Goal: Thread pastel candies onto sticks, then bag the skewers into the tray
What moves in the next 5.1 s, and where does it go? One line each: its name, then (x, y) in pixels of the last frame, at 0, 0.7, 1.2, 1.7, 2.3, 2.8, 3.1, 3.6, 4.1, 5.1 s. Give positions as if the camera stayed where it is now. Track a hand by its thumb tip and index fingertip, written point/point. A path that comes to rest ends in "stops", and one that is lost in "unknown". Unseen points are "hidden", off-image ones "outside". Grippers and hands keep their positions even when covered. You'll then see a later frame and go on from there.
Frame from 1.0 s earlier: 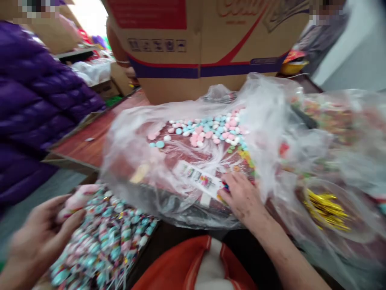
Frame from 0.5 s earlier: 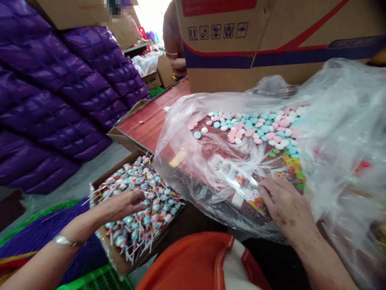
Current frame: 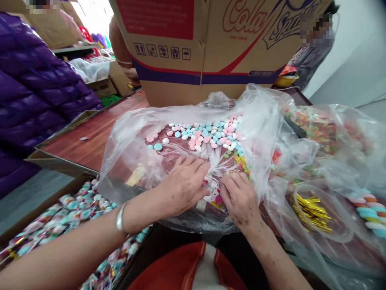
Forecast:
small clear printed candy bag: (212, 189) (227, 188) (227, 189) (227, 189) (228, 191) (229, 190) (229, 190) (227, 190) (228, 192) (223, 208)
pastel candy skewer: (372, 217) (372, 217) (372, 217) (373, 211) (282, 200) (274, 197) (277, 203) (278, 199) (262, 200) (241, 204)
left hand: (206, 188)/(208, 177) (222, 180)/(210, 186) unknown
right hand: (224, 183)/(220, 188) (241, 180)/(248, 197) (354, 192)/(336, 193) outside (342, 227)/(330, 213) (338, 224)/(323, 215) (340, 225)/(326, 215) (343, 224)/(331, 213) (319, 221)/(307, 213) (284, 210)/(273, 206)

